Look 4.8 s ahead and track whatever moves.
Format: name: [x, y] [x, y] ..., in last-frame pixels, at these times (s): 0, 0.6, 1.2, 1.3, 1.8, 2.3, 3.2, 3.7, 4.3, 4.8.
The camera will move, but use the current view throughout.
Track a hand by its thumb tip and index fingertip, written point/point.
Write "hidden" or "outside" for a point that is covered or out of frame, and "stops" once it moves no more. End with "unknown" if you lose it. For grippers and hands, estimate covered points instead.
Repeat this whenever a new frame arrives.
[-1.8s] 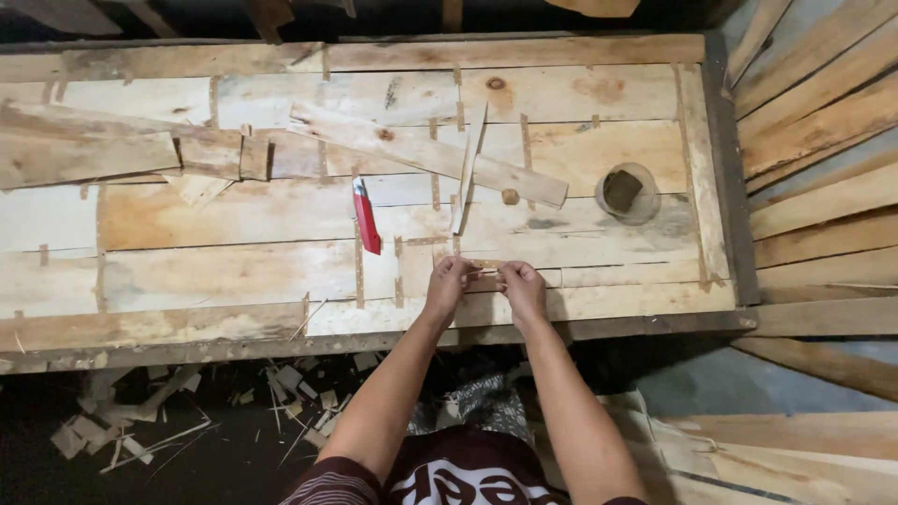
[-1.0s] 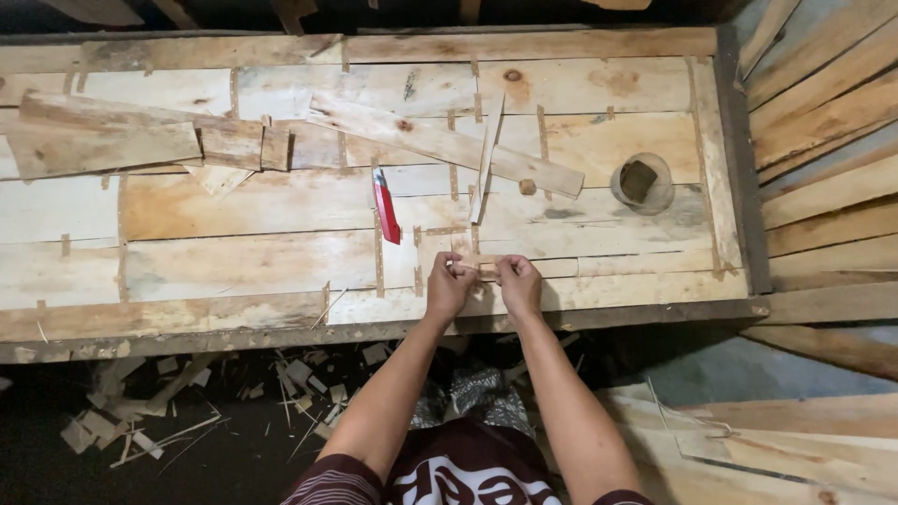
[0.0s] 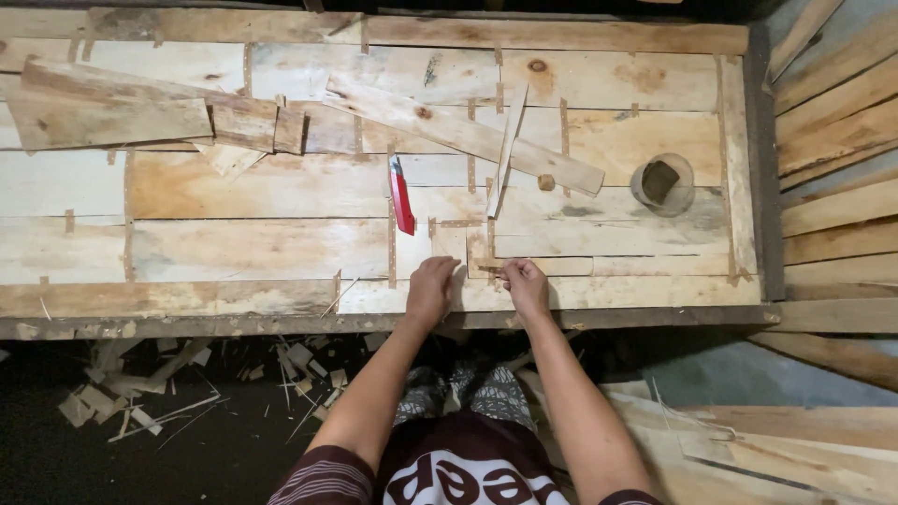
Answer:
short strip of brown paper tape: [490, 264] [501, 270] [501, 269] [501, 270] [500, 270] [478, 270] stops
left hand: [446, 275]/[452, 259] [457, 270]/[487, 246] stops
right hand: [507, 261]/[506, 267] [516, 268]/[514, 273] [515, 268]/[514, 273] [516, 268]/[514, 272] [517, 269]/[513, 273] [482, 268]/[480, 272] [475, 273]/[482, 274] [469, 271]/[486, 273] [473, 272]/[483, 273] [466, 273]/[473, 275]

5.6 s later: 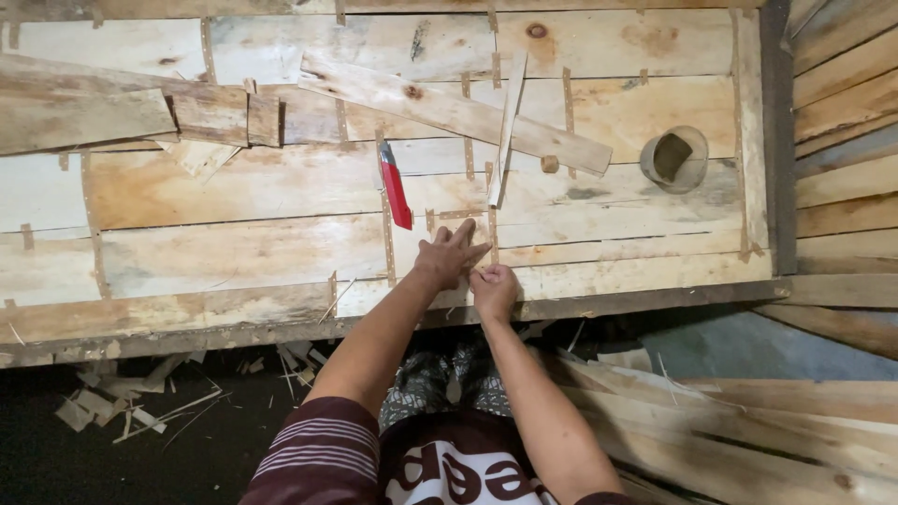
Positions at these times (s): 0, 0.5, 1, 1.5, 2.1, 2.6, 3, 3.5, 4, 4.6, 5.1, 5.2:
left hand: [453, 286]/[491, 243] [454, 282]/[489, 243] [453, 284]/[488, 245] [450, 287]/[487, 245] [450, 285]/[486, 244] [449, 283]/[487, 244] [452, 277]/[488, 240] [454, 282]/[485, 239] [456, 281]/[478, 244] [467, 271]/[479, 247] stops
right hand: [472, 269]/[484, 270] [471, 269]/[484, 269] [471, 270]/[485, 269] [471, 271]/[486, 268] [468, 270]/[490, 269] [475, 269]/[494, 269] [476, 256]/[503, 248] [472, 262]/[503, 243] [475, 264]/[504, 246] [480, 264]/[504, 247] [503, 269]/[507, 262] [502, 280]/[505, 272]

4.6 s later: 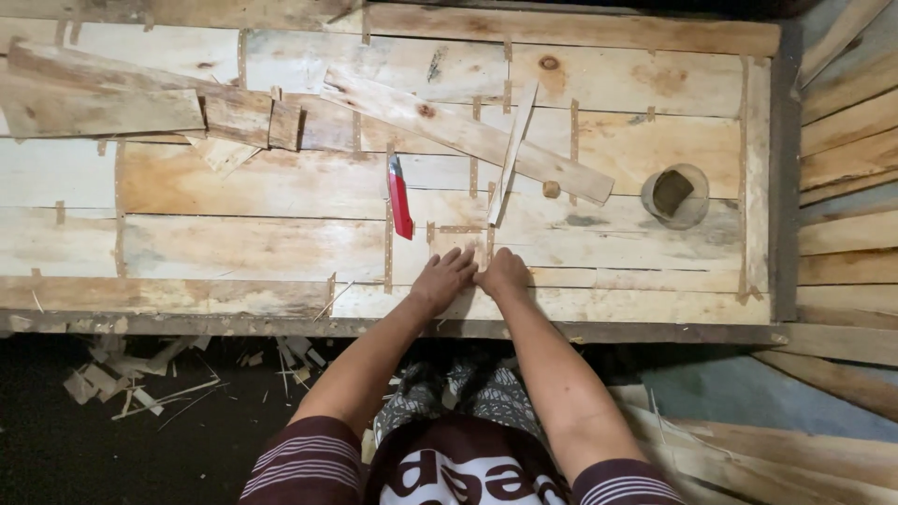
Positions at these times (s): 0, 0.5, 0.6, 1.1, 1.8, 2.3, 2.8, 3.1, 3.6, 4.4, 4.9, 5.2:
right hand: [473, 277]/[499, 263] [494, 284]/[500, 278] [492, 294]/[495, 286] [489, 298]/[488, 291] [487, 297]/[490, 293] [486, 299]/[491, 292] [487, 299]/[491, 294] [488, 300]/[490, 295] [496, 301]/[495, 294] [493, 315]/[490, 290] [484, 312]/[481, 286] [477, 311]/[478, 290]

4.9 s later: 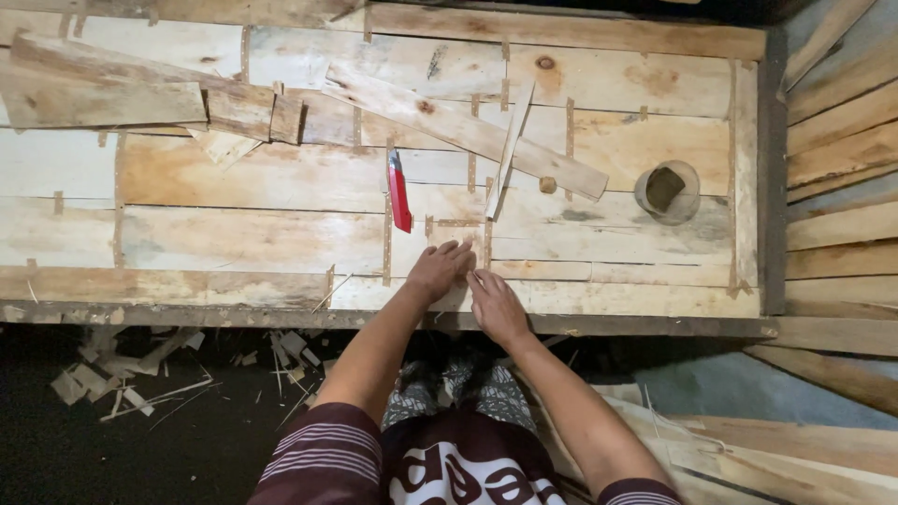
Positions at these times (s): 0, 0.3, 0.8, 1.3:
left hand: [453, 277]/[470, 259] [453, 275]/[471, 253] [451, 276]/[472, 253] [446, 287]/[471, 239]
right hand: [474, 301]/[471, 275] [467, 301]/[469, 280] [464, 302]/[466, 277] [458, 307]/[460, 285]

